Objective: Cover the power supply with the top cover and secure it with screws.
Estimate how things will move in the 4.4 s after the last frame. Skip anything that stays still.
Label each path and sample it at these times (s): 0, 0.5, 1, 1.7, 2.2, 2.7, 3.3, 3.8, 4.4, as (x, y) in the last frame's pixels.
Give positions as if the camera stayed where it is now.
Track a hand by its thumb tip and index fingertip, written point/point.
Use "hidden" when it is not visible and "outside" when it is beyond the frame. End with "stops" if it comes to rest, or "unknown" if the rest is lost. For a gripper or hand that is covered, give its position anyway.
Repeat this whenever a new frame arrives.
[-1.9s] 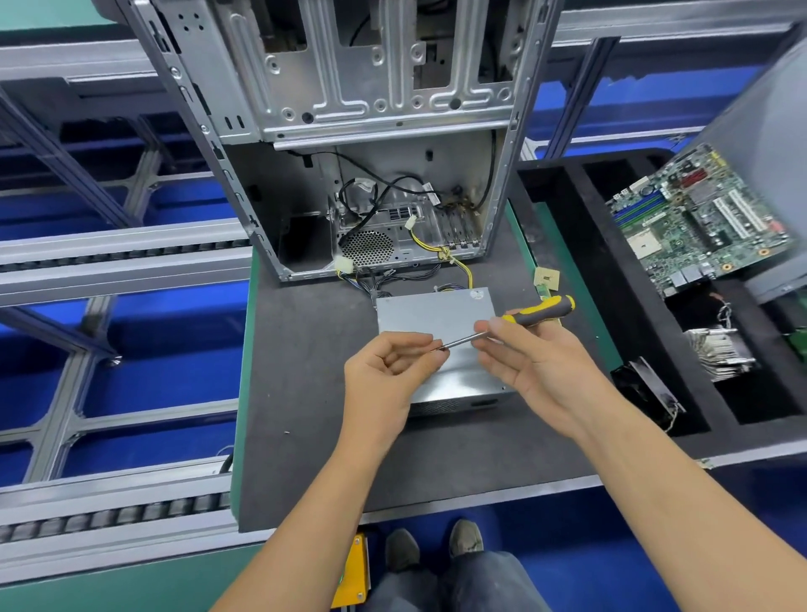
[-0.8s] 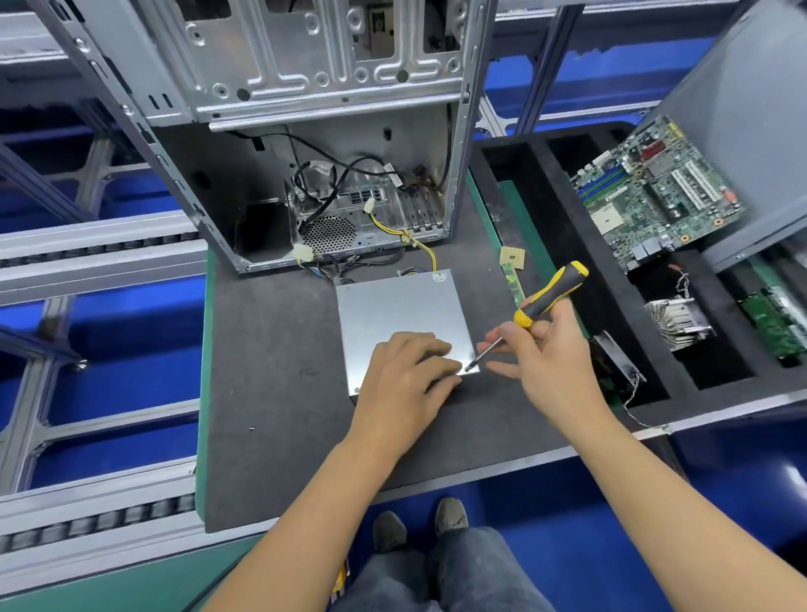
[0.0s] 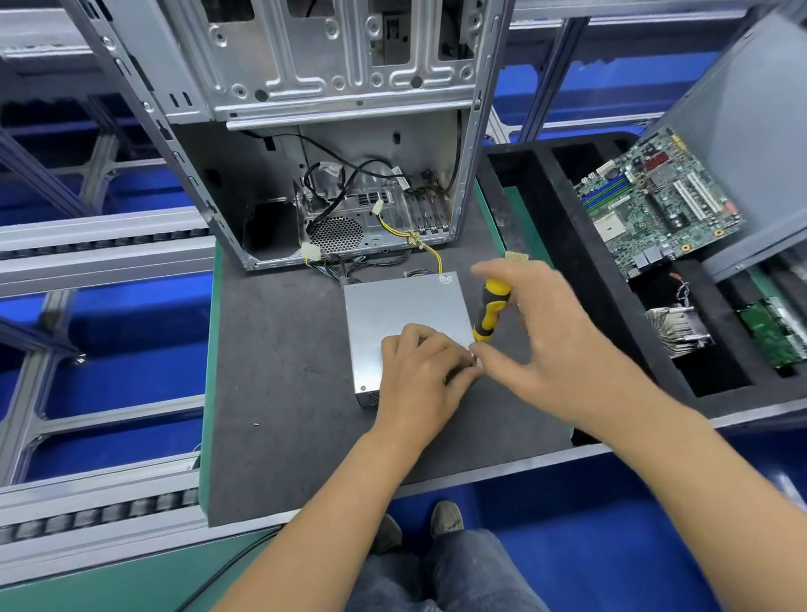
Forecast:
yellow and black screwdriver: (488, 318) (489, 344) (494, 344) (485, 328) (479, 322) (493, 339) (486, 325) (492, 343) (484, 339)
left hand: (474, 362)/(463, 366) (477, 369)/(471, 365) (492, 373)/(477, 335) (505, 333)/(469, 330) (498, 341)/(487, 335) (505, 355)/(492, 339) (501, 339)/(496, 339) (513, 356)/(495, 334) (505, 349)/(499, 345)
right hand: (470, 349)/(473, 281) (483, 336)/(489, 319) (482, 322)/(488, 302) (489, 291)/(489, 286) (489, 323)/(471, 303) (488, 307)/(488, 295) (503, 322)/(476, 314) (495, 305)/(500, 303) (504, 332)/(490, 320)

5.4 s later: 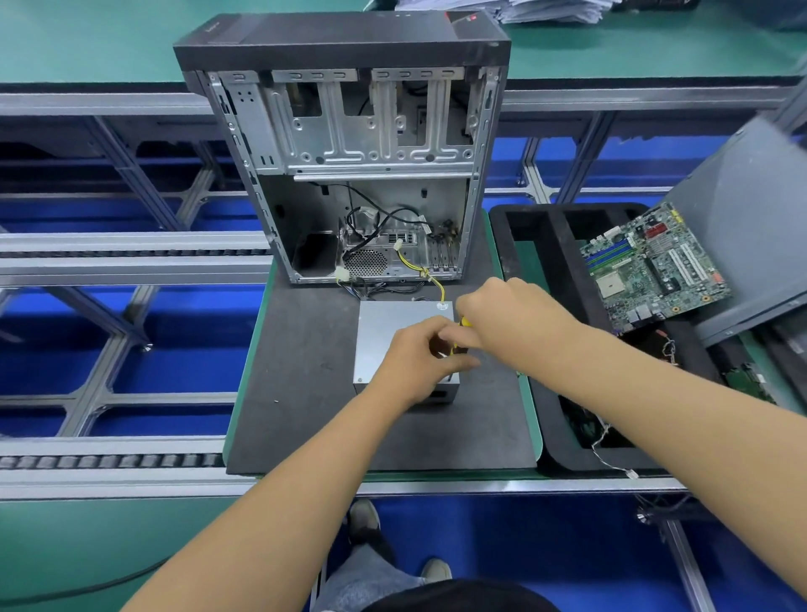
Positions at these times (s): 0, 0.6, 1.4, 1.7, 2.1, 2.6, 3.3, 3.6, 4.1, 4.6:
yellow and black screwdriver: (463, 327) (447, 332) (461, 313) (465, 318) (465, 314) (457, 315) (458, 319) (458, 313) (466, 313) (494, 296)
small silver screw: (276, 401) hidden hidden hidden hidden (395, 316) (397, 319) (401, 322) (405, 322) (433, 294)
left hand: (476, 363)/(467, 349) (270, 386)/(273, 382) (327, 357)/(331, 345) (365, 323)/(372, 324) (383, 320)/(388, 317) (391, 314)/(397, 315) (390, 319)/(393, 319) (392, 322)/(396, 321) (399, 326)/(403, 324) (406, 296)/(408, 296)
right hand: (450, 325)/(482, 322) (428, 338)/(451, 335) (475, 283)/(480, 311) (487, 297)/(486, 313) (487, 298)/(487, 314) (477, 300)/(472, 315) (478, 304)/(472, 318) (468, 299)/(470, 313) (444, 309)/(452, 313) (473, 292)/(480, 295)

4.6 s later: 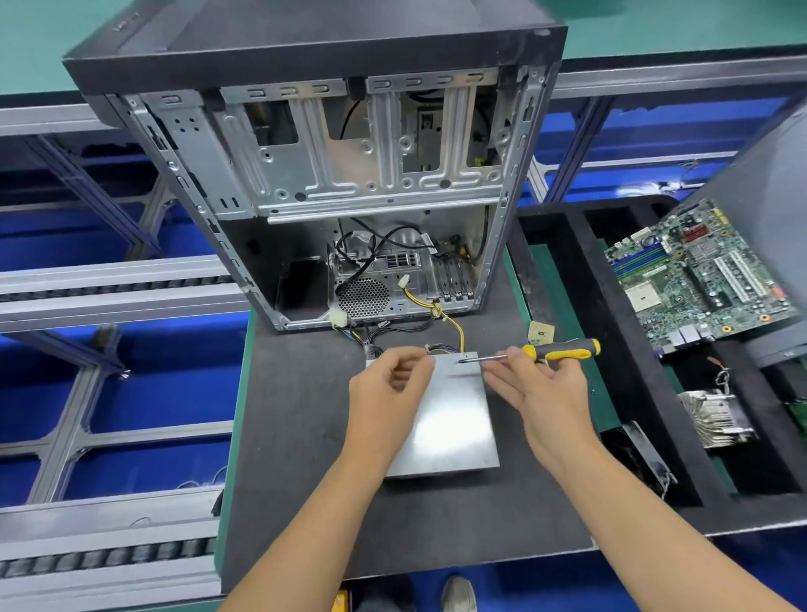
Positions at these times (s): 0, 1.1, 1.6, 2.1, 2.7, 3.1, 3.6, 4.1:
yellow and black screwdriver: (535, 353) (524, 319) (495, 309) (477, 304) (482, 325) (475, 304) (467, 301) (476, 317)
left hand: (426, 361)/(427, 360) (463, 354)/(464, 352) (466, 352)/(467, 352) (463, 352)/(460, 358) (496, 341)/(480, 316) (493, 329)/(478, 310) (478, 328)/(476, 297) (497, 329)/(483, 293)
right hand: (508, 349)/(516, 351) (495, 330)/(513, 325) (478, 331)/(485, 320) (450, 333)/(465, 277) (471, 295)/(486, 288) (469, 282)/(494, 283) (463, 311)/(461, 289) (475, 290)/(484, 279)

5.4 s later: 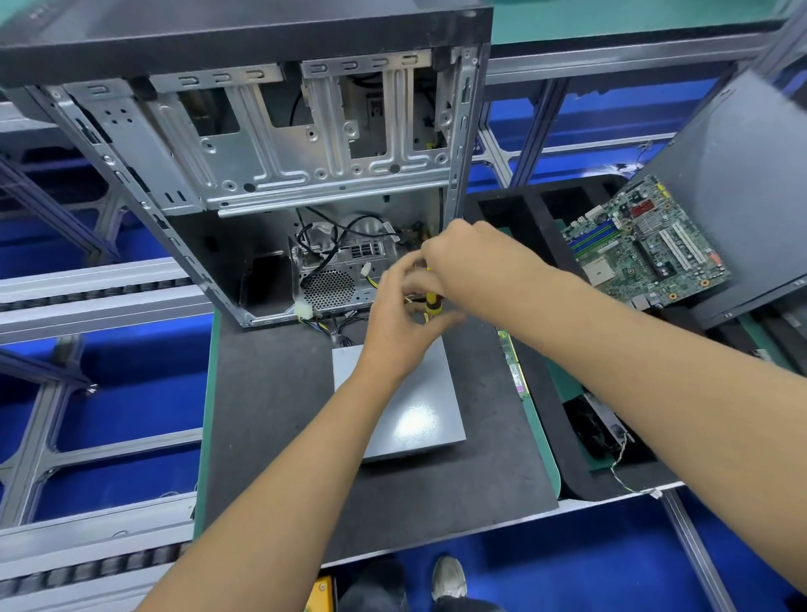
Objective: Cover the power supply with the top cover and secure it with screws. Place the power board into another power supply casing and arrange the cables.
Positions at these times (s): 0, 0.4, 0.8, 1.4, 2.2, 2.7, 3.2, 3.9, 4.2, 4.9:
yellow and black screwdriver: (432, 299) (438, 300) (434, 302) (536, 346) (374, 575) (415, 538) (467, 445) (464, 446) (484, 454) (531, 461)
left hand: (453, 311)/(429, 258) (459, 316)/(426, 269) (448, 318)/(425, 263) (407, 350)/(389, 316) outside (302, 599)/(275, 597) (439, 443)/(456, 452) (440, 429)/(450, 445) (461, 444)/(469, 459) (479, 444)/(484, 456)
right hand: (424, 268)/(438, 269) (433, 273)/(449, 268) (430, 276)/(432, 265) (531, 339)/(525, 357) (348, 574)/(359, 588) (390, 540)/(389, 560) (461, 437)/(437, 439) (462, 443)/(436, 441) (480, 452)/(455, 442) (523, 462)/(505, 459)

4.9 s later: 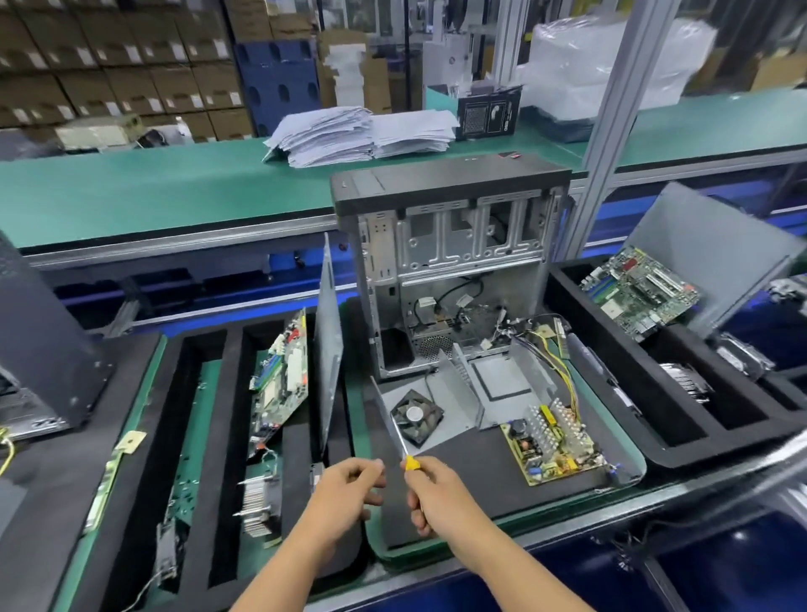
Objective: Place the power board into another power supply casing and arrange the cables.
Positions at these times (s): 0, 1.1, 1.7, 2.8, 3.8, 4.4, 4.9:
yellow and black screwdriver: (411, 464) (330, 532) (256, 546) (270, 496) stops
power circuit board with cables: (552, 445) (552, 445) (552, 445) (552, 445) (360, 488) (436, 417) (382, 415)
open metal power supply casing tray: (499, 380) (499, 380) (499, 380) (333, 410) (332, 412) (360, 424) (364, 453)
left hand: (378, 460)/(385, 472) (294, 509)/(304, 519) (258, 518)/(260, 526) (290, 421)/(280, 434) (290, 422)/(279, 434) (325, 435)/(308, 406) (362, 482)/(353, 471)
right hand: (407, 467)/(395, 467) (320, 548)/(319, 528) (235, 562)/(241, 522) (423, 374)/(413, 373) (363, 475)/(389, 459) (456, 420)/(449, 417) (413, 406)/(421, 417)

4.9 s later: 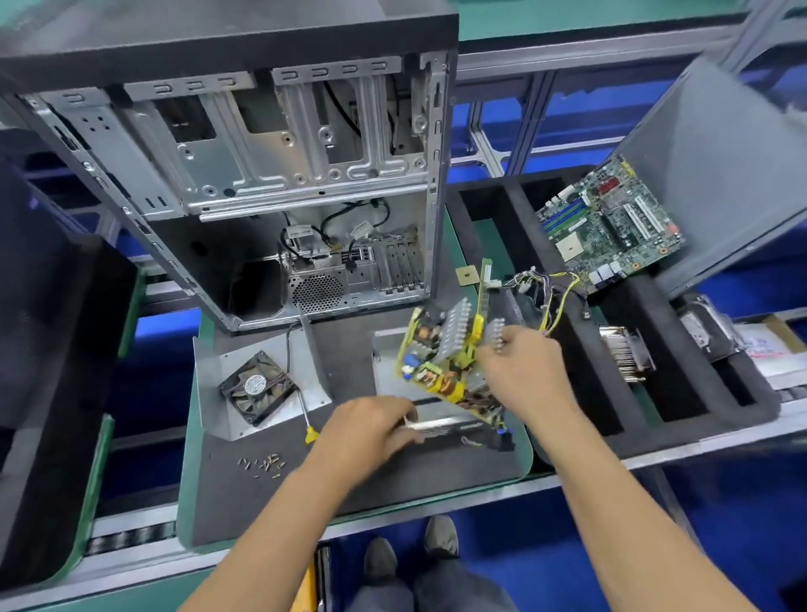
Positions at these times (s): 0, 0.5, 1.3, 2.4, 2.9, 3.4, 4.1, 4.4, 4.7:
power circuit board with cables: (454, 360) (416, 375) (407, 368) (407, 368) (407, 368) (407, 368) (411, 354) (412, 359) (404, 356)
open metal power supply casing tray: (416, 389) (420, 386) (415, 387) (412, 385) (413, 383) (416, 383) (418, 371) (418, 375) (413, 379)
left hand: (419, 426)/(406, 410) (387, 448)/(374, 438) (413, 439)/(391, 395) (429, 426)/(430, 423) (428, 425)/(427, 427) (423, 420)/(421, 419) (421, 396)/(416, 384) (408, 377)/(357, 344) (406, 390)/(345, 357)
right hand: (491, 348)/(498, 360) (450, 358)/(446, 349) (468, 371)/(486, 391) (441, 384)/(446, 394) (455, 401)/(462, 401) (450, 401)/(464, 403) (470, 329)/(472, 350) (419, 329)/(433, 343) (371, 358)/(420, 329)

